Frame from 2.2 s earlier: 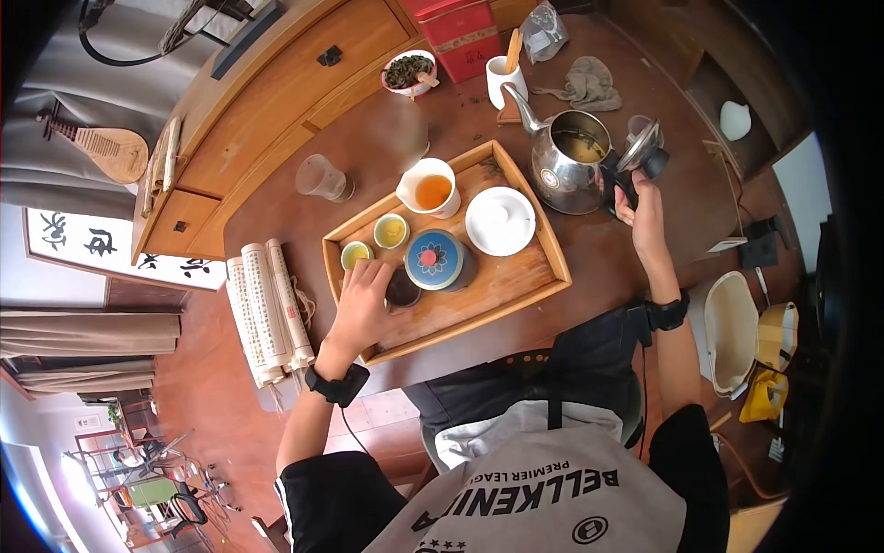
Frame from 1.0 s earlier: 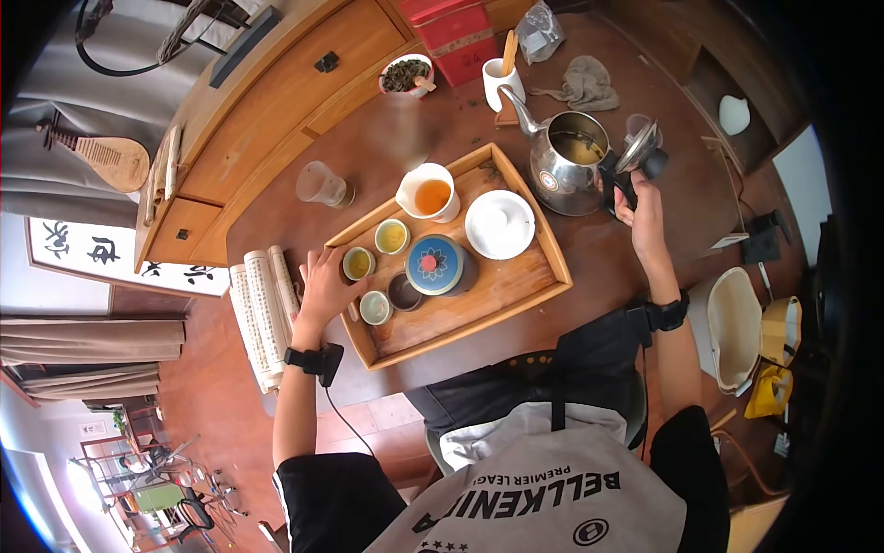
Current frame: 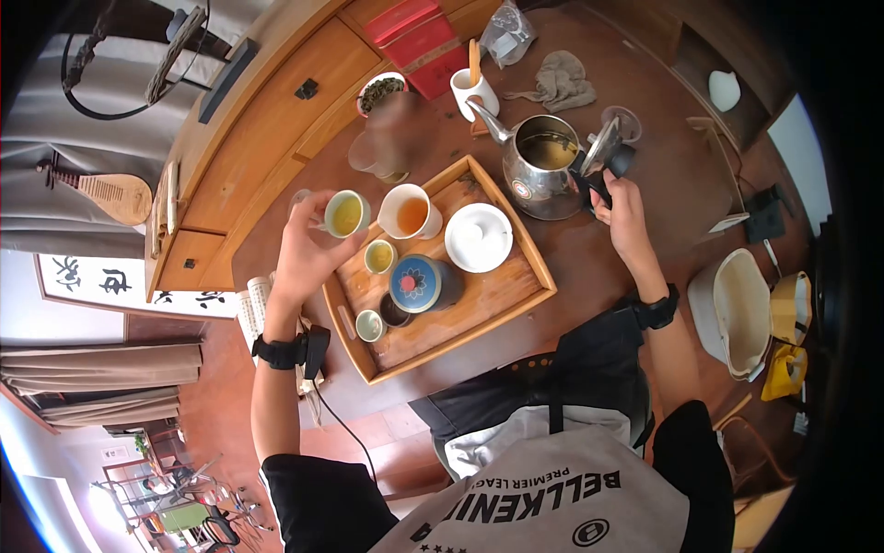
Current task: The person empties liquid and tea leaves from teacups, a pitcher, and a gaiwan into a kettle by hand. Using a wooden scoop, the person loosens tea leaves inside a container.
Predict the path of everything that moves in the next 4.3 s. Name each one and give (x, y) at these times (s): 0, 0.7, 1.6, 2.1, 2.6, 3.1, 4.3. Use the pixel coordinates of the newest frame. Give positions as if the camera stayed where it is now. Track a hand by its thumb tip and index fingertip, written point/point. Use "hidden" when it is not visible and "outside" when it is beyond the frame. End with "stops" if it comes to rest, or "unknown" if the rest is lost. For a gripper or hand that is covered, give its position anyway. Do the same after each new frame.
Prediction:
small green teacup: (345, 214) (474, 137) (525, 125) (538, 122) (453, 117) (328, 274) (354, 280)
left hand: (361, 235)/(338, 201) (488, 162)/(469, 120) (528, 155)/(530, 104) (522, 144)/(553, 104) (467, 143)/(454, 97) (341, 283)/(323, 259) (370, 282)/(350, 249)

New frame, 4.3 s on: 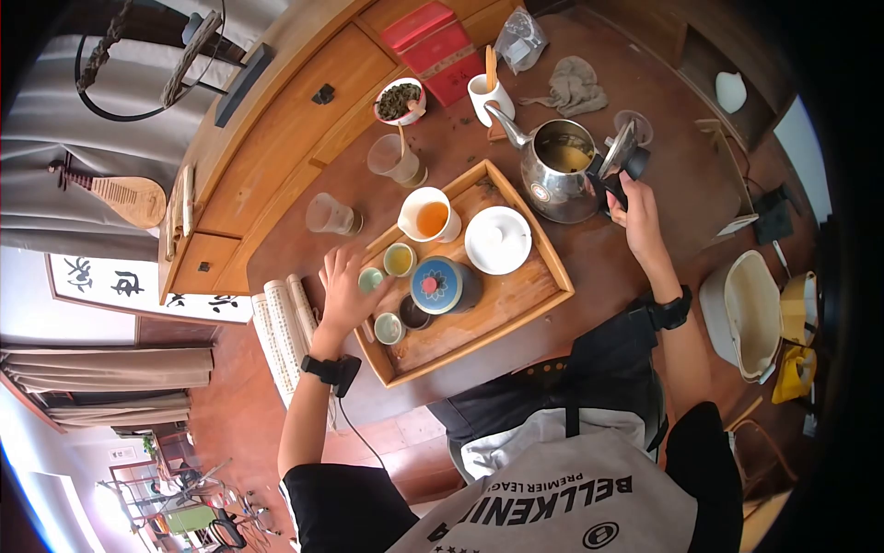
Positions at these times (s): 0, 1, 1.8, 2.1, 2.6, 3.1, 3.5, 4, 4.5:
small green teacup: (399, 260) (397, 259) (382, 200) (434, 160) (513, 120) (547, 120) (567, 124) (571, 128) (436, 145)
stainless steel kettle: (564, 171) (563, 172) (567, 170) (569, 169) (574, 165) (582, 165) (582, 165) (581, 166) (569, 167)
left hand: (389, 285)/(370, 252) (411, 274)/(393, 243) (400, 221)/(381, 186) (448, 182)/(432, 142) (523, 147)/(509, 104) (540, 143)/(549, 100) (541, 142)/(573, 105) (541, 143)/(574, 108) (449, 172)/(431, 127)

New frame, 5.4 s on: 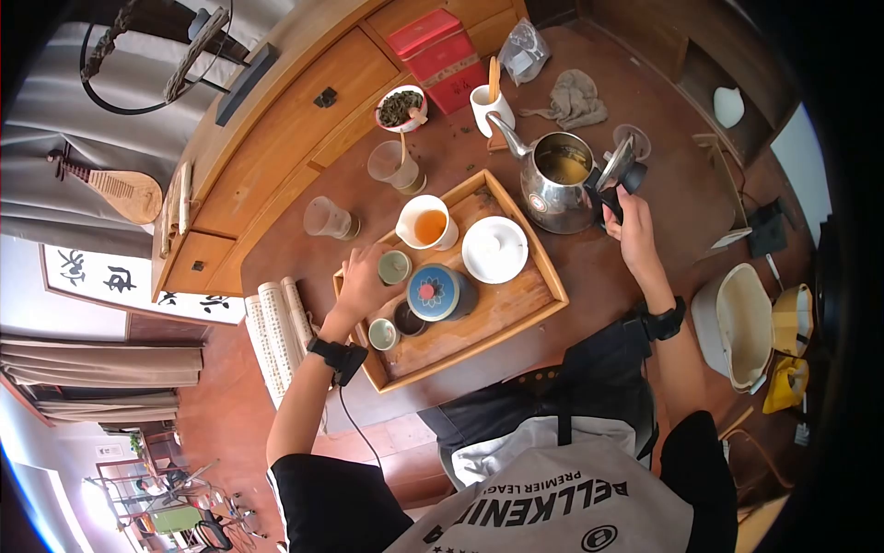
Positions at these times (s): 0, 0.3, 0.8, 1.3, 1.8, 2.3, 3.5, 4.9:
left hand: (401, 284)/(392, 250) (402, 286)/(393, 251) (412, 251)/(388, 206) (436, 248)/(420, 192) (444, 238)/(432, 181) (452, 224)/(424, 194) (402, 235)/(439, 198) (429, 251)/(423, 201)

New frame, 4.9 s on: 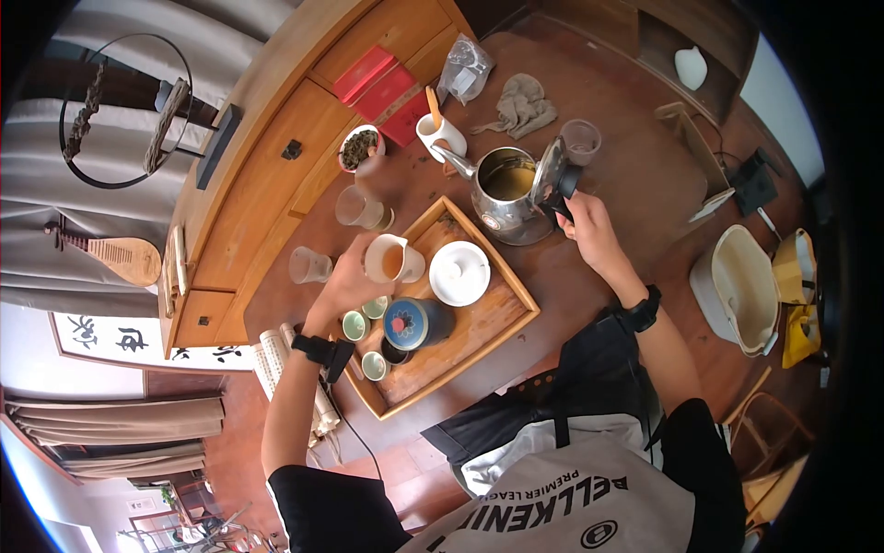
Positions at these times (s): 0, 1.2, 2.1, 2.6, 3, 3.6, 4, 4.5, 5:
white ceramic pitcher: (394, 260) (418, 185) (453, 184) (460, 185) (464, 182) (464, 181) (466, 181) (471, 178) (473, 177)
left hand: (398, 285)/(386, 239) (436, 202)/(401, 158) (475, 211)/(453, 153) (483, 212)/(463, 157) (487, 210)/(470, 158) (488, 210)/(473, 156) (490, 207)/(475, 156) (492, 211)/(483, 155) (488, 208)/(477, 150)

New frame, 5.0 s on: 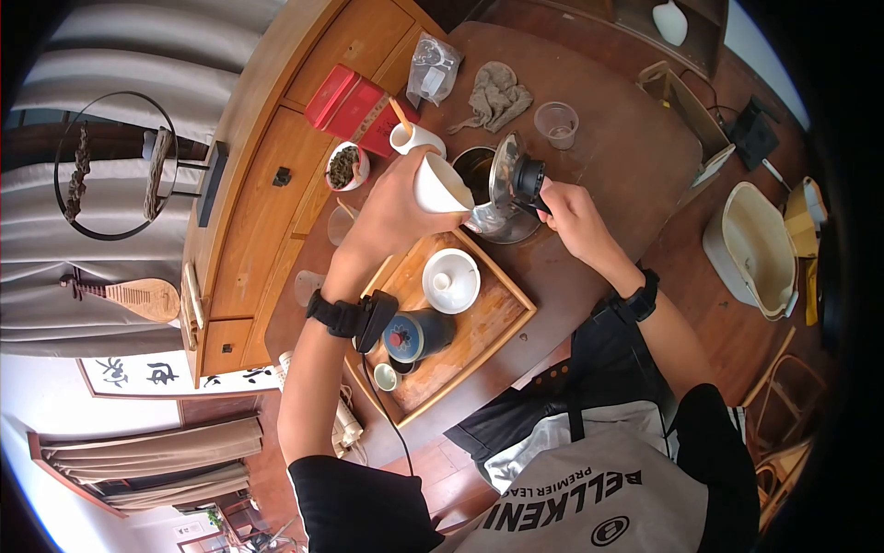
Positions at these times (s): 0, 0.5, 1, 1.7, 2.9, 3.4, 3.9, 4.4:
white ceramic pitcher: (441, 188) (443, 188) (443, 190) (421, 203) (383, 283) (374, 288) stops
left hand: (460, 217)/(442, 159) (459, 219)/(441, 155) (459, 222)/(440, 153) (447, 230)/(421, 179) (393, 305)/(367, 264) (421, 357)/(377, 310) (423, 351)/(382, 316) (423, 350)/(386, 320)

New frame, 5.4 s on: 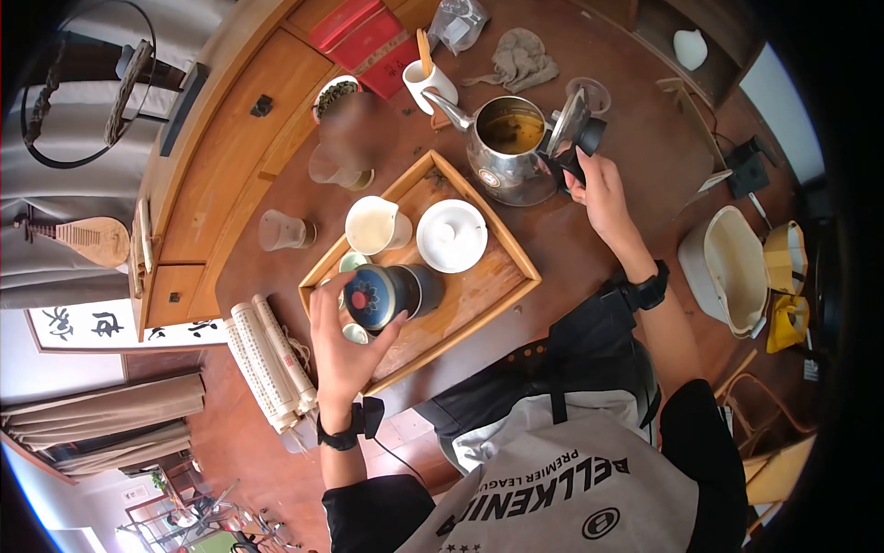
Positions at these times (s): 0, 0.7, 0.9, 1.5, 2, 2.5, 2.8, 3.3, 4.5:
blue lid with pink knob: (369, 297) (376, 300) (383, 298) (390, 295) stops
white gaiwan lid: (452, 234) (452, 234) (452, 234) (452, 234) (453, 234) (401, 215) (373, 225) stops
left hand: (397, 316)/(355, 277) (401, 318)/(361, 279) (408, 317)/(370, 279) (417, 303)/(378, 257) (453, 248)/(444, 223) (402, 227)/(390, 211) (370, 230)/(359, 218) (366, 228)/(355, 217) (396, 229)/(376, 200)

